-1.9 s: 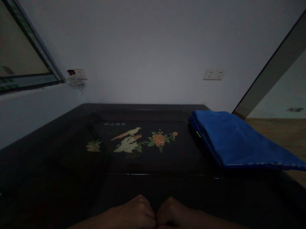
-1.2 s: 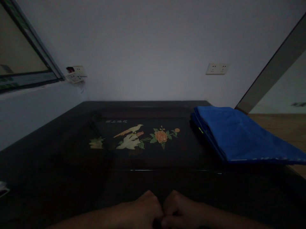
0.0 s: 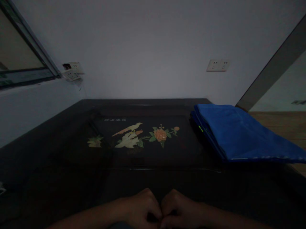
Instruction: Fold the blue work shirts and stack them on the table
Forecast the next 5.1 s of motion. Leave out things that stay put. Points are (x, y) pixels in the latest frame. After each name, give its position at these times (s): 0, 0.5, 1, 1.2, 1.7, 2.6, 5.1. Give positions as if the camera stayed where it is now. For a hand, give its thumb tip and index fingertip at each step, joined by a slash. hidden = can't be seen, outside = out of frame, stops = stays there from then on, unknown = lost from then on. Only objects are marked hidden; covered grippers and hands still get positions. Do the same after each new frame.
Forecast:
left hand: outside/(149, 228) outside outside/(148, 228) outside/(149, 228) (161, 228)/(149, 228) (161, 224)/outside (171, 216)/(161, 226)
right hand: outside outside outside outside outside outside (254, 119)/(253, 121)

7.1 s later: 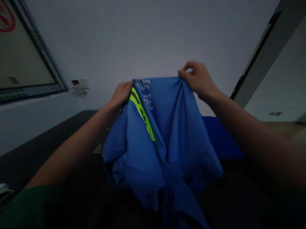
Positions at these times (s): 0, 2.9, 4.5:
light blue work shirt with reflective stripes: (160, 140) (57, 138) (57, 138)
royal blue work shirt with reflective stripes: (222, 140) (207, 110) (174, 139)
left hand: (135, 82)/(138, 89) (158, 143)/(160, 138) (140, 137)/(142, 140)
right hand: (176, 77)/(178, 80) (203, 78)/(203, 84) (215, 84)/(221, 90)

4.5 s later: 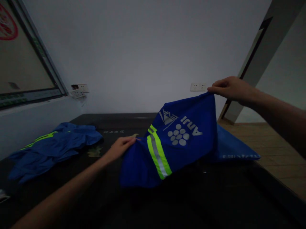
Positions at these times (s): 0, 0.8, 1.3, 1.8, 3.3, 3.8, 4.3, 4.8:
royal blue work shirt with reflective stripes: (171, 141) (150, 147) (155, 163) (149, 159) (89, 131) (83, 136) stops
light blue work shirt with reflective stripes: (232, 145) (232, 145) (232, 145) (232, 145) (232, 145) (232, 145) (201, 131) (194, 117)
left hand: (139, 140)/(141, 143) (107, 96)/(110, 100) (118, 185)/(126, 160) (146, 176)/(138, 156) (89, 141)/(85, 134) (110, 147)/(112, 140) (121, 155)/(126, 152) (156, 162)/(162, 161)
right hand: (210, 87)/(215, 93) (193, 80)/(193, 88) (192, 174)/(184, 156) (147, 188)/(141, 172) (171, 168)/(167, 169) unknown

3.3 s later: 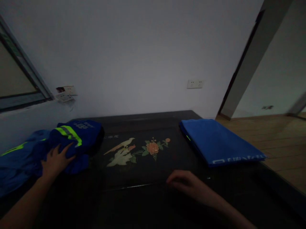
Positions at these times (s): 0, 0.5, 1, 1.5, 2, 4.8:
royal blue work shirt with reflective stripes: (74, 141) (62, 150) stops
light blue work shirt with reflective stripes: (218, 141) (218, 141) (214, 142) (206, 128) (172, 164) hidden
left hand: (75, 152)/(71, 144) (100, 158)/(103, 149) (113, 167)/(119, 162) (153, 177)/(161, 175) (166, 151)/(154, 133) unknown

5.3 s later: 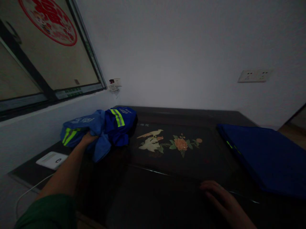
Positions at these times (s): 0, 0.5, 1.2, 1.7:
light blue work shirt with reflective stripes: hidden (86, 132) (101, 126) (106, 128)
right hand: (205, 192)/(199, 190) (205, 191)/(199, 191) (285, 157)/(295, 164) unknown

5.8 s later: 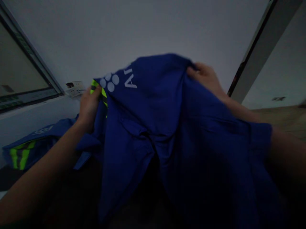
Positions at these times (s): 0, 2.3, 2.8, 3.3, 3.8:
navy blue work shirt with reflective stripes: (165, 127) hidden (73, 124) stops
royal blue work shirt with reflective stripes: hidden (216, 130) (216, 130) (216, 130) (210, 121)
right hand: (186, 73)/(185, 80) (165, 172)/(164, 177) (206, 134)/(205, 135) (221, 133)/(223, 135) (207, 106)/(210, 111)

